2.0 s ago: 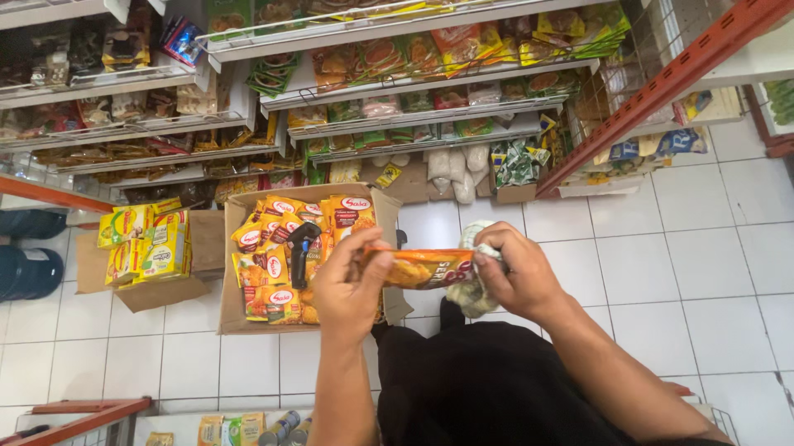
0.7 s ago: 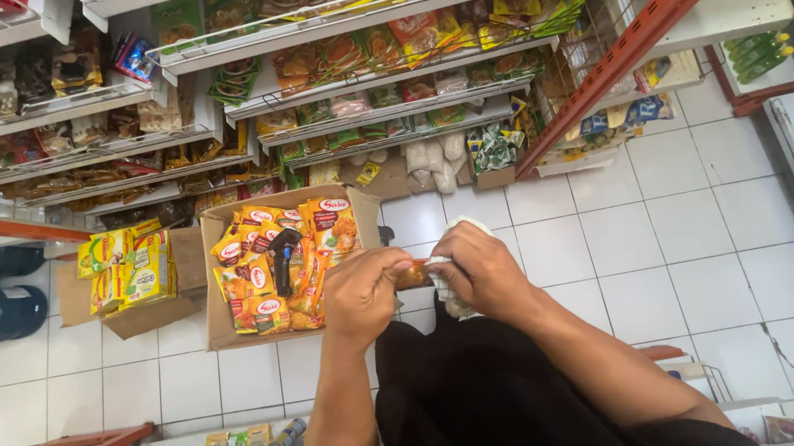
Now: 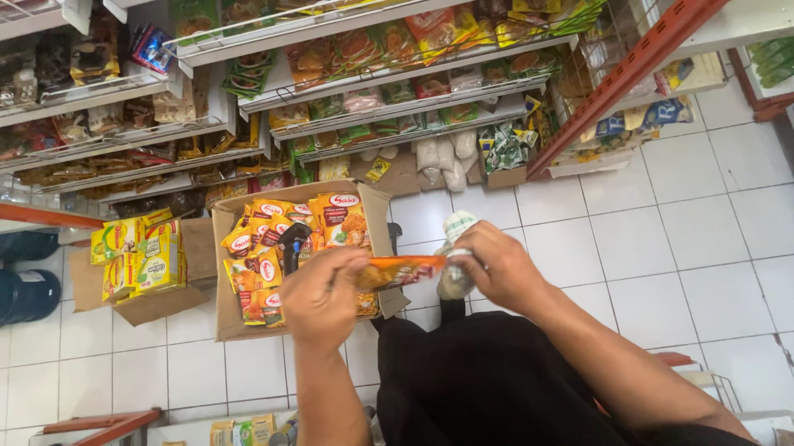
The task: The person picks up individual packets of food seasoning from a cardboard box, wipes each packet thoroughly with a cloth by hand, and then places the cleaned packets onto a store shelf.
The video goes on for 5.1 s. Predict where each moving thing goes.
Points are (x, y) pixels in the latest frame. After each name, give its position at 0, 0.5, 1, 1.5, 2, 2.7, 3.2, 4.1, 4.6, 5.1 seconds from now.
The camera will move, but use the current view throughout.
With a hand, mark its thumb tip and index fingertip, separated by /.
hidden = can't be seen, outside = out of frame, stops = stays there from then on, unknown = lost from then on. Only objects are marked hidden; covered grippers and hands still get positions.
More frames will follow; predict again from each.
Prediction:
orange Sajiku seasoning packet: (397, 270) (380, 274) (404, 292) (429, 326) (377, 290) (373, 277) (386, 260) (393, 252) stops
white checkered cloth: (457, 254) (418, 229) (445, 248) (431, 279) (485, 217) (518, 236) (541, 240) (443, 243) (456, 248) (469, 258)
left hand: (362, 257)/(357, 253) (312, 270)/(315, 267) (344, 297)/(348, 295) (437, 349)/(433, 331) (363, 301)/(363, 273) (375, 292)/(363, 263) (382, 269)/(373, 245) (403, 265)/(399, 234) (394, 265)/(385, 234) (401, 271)/(393, 239)
right hand: (457, 262)/(460, 252) (446, 241)/(431, 236) (437, 252)/(438, 253) (427, 301)/(429, 293) (526, 177)/(529, 188) (541, 182)/(568, 187) (570, 195)/(571, 206) (441, 298)/(434, 266) (461, 294)/(449, 276) (480, 261)/(474, 252)

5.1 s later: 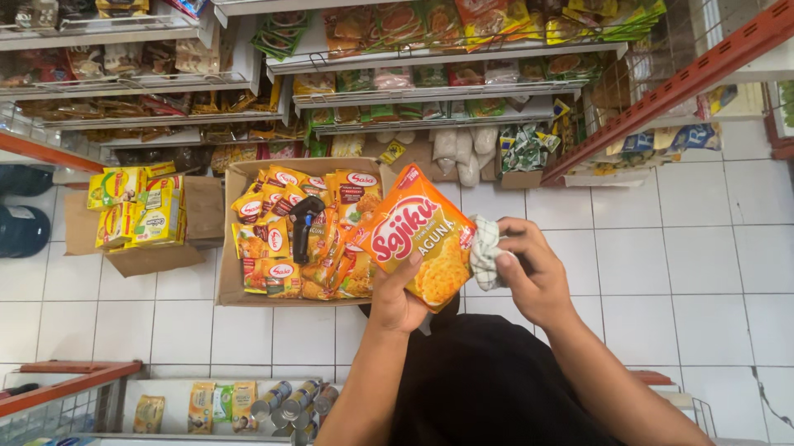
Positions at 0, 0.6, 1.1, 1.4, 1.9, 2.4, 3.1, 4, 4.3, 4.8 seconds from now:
orange Sajiku seasoning packet: (417, 235) (431, 245) (437, 250) (433, 251) (439, 252) (461, 266) (463, 286) (462, 286) (466, 295) (463, 286)
white checkered cloth: (486, 253) (496, 262) (519, 252) (480, 245) (492, 264) (460, 212) (540, 223) (503, 237) (481, 245) (505, 230)
left hand: (419, 257)/(413, 222) (431, 264)/(431, 229) (427, 265)/(422, 228) (436, 265)/(430, 229) (439, 268)/(434, 231) (463, 284)/(463, 244) (455, 292)/(462, 270) (456, 285)/(460, 287) (461, 288)/(461, 299) (455, 279)/(465, 281)
right hand: (498, 257)/(491, 247) (496, 250)/(485, 247) (558, 216)/(527, 223) (476, 244)/(475, 238) (506, 223)/(480, 236) (491, 222)/(479, 227) (628, 181)/(573, 186) (513, 234)/(487, 229) (475, 276)/(477, 263) (510, 212)/(487, 235)

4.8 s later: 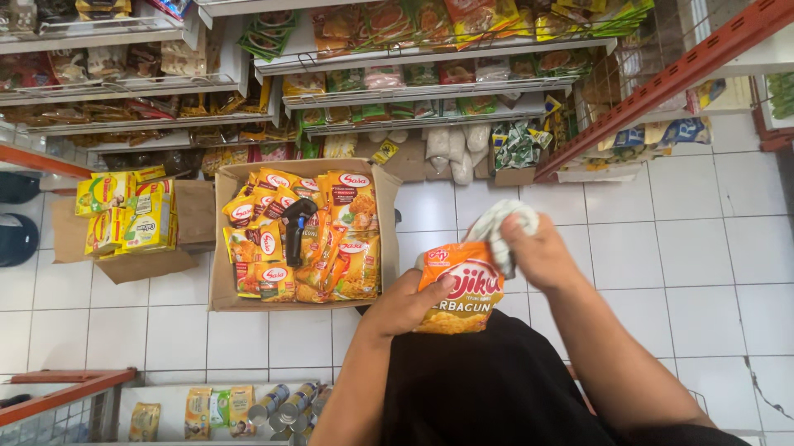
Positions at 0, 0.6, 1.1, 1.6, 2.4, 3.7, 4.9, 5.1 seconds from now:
orange Sajiku seasoning packet: (458, 287) (466, 303) (466, 307) (467, 266) (449, 282) (344, 318) (261, 280) (258, 276)
white checkered cloth: (499, 230) (460, 245) (456, 257) (528, 232) (480, 226) (351, 238) (312, 246) (310, 240)
left hand: (450, 281)/(460, 282) (465, 295)/(470, 301) (469, 298)/(462, 304) (403, 298)/(423, 257) (424, 271)/(426, 272) (339, 296)/(340, 294) (254, 279)/(272, 266) (253, 281)/(273, 264)
right hand: (502, 212)/(481, 236) (464, 245)/(469, 264) (456, 273)/(463, 270) (524, 210)/(503, 227) (486, 219)/(496, 241) (347, 268)/(359, 278) (299, 245)/(300, 234) (302, 223)/(307, 219)

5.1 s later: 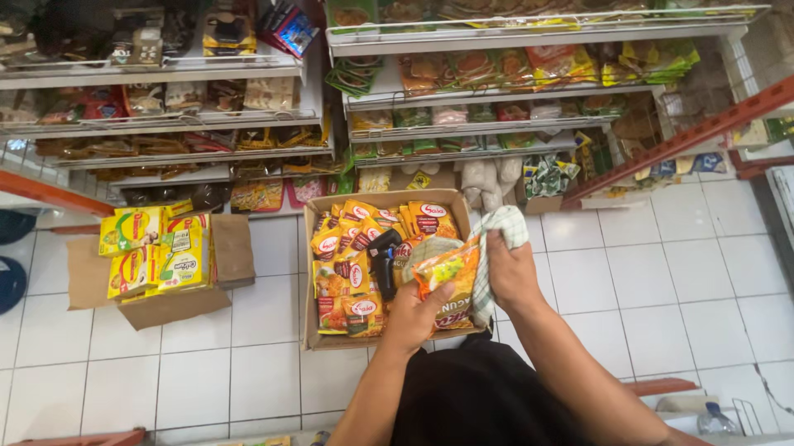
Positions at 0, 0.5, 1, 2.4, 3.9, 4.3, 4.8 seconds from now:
orange Sajiku seasoning packet: (447, 282) (458, 289) (450, 298) (407, 275) (455, 296) (412, 299) (389, 294)
white checkered cloth: (496, 244) (501, 249) (505, 265) (496, 262) (484, 246) (455, 273) (441, 285)
left hand: (450, 286)/(456, 270) (458, 296)/(461, 287) (449, 304)/(456, 287) (406, 293)/(401, 265) (406, 278)/(414, 245) (388, 281)/(405, 240) (434, 300)/(411, 259)
right hand: (492, 227)/(487, 224) (495, 276)/(491, 254) (503, 233)/(496, 234) (506, 238)/(496, 233) (477, 251)/(433, 247) (429, 305)/(426, 264) (397, 340)/(406, 267)

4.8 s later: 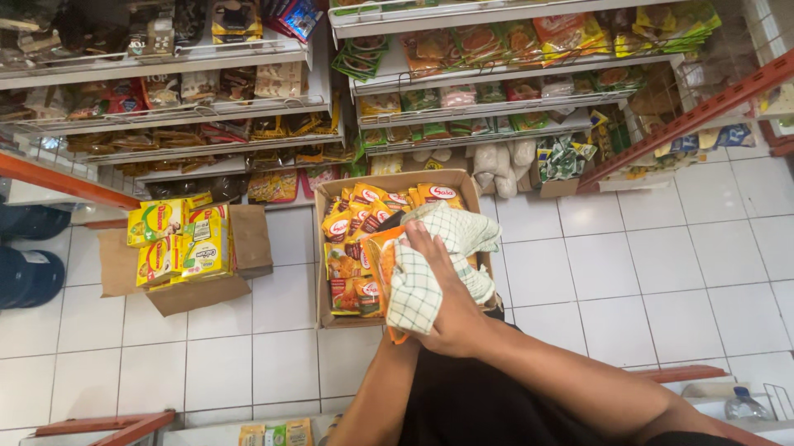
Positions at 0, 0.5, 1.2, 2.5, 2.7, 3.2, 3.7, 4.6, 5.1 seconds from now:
orange Sajiku seasoning packet: (387, 273) (381, 269) (382, 281) (381, 268) (402, 287) (492, 288) (530, 264) (624, 233) (595, 264)
white checkered cloth: (437, 260) (427, 261) (428, 252) (417, 276) (430, 270) (421, 271) (546, 261) (626, 221) (512, 281)
left hand: (434, 279)/(411, 239) (423, 275)/(408, 248) (367, 258)/(399, 232) (368, 272)/(384, 239) (378, 275)/(398, 230) (473, 282)/(468, 229) (526, 229)/(523, 193) (660, 208)/(581, 156) (644, 248)/(603, 192)
right hand: (394, 316)/(400, 243) (397, 327)/(385, 265) (408, 287)/(408, 229) (399, 339)/(386, 279) (415, 291)/(405, 258) (482, 258)/(457, 226) (558, 273)/(524, 245) (634, 202)/(567, 201) (617, 215)/(574, 198)

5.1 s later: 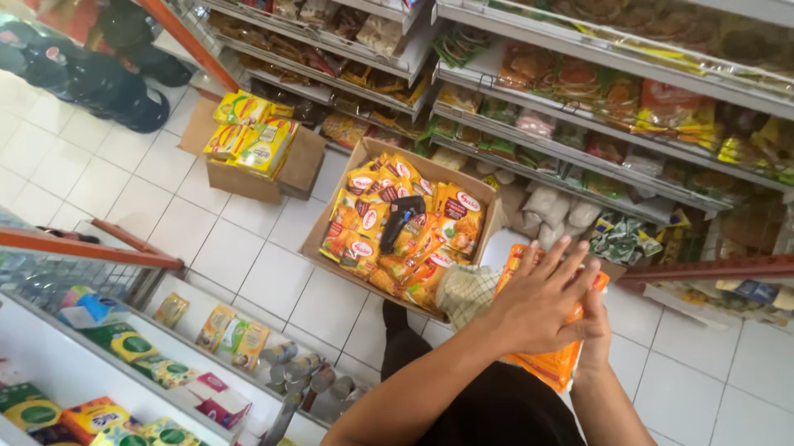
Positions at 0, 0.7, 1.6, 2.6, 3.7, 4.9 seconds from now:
orange Sajiku seasoning packet: (550, 322) (424, 267) (424, 218) (367, 189) (328, 192) (547, 272)
white checkered cloth: (469, 295) (485, 210) (470, 196) (383, 217) (392, 219) (597, 282)
left hand: (603, 332)/(596, 259) (390, 244)/(415, 237) (334, 195)/(381, 164) (359, 188)/(396, 185) (288, 172)/(352, 154) (529, 204)/(605, 224)
right hand: (598, 288)/(575, 256) (469, 217)/(467, 219) (463, 211)/(437, 199) (344, 250)/(356, 204) (362, 245)/(387, 205) (569, 290)/(577, 260)

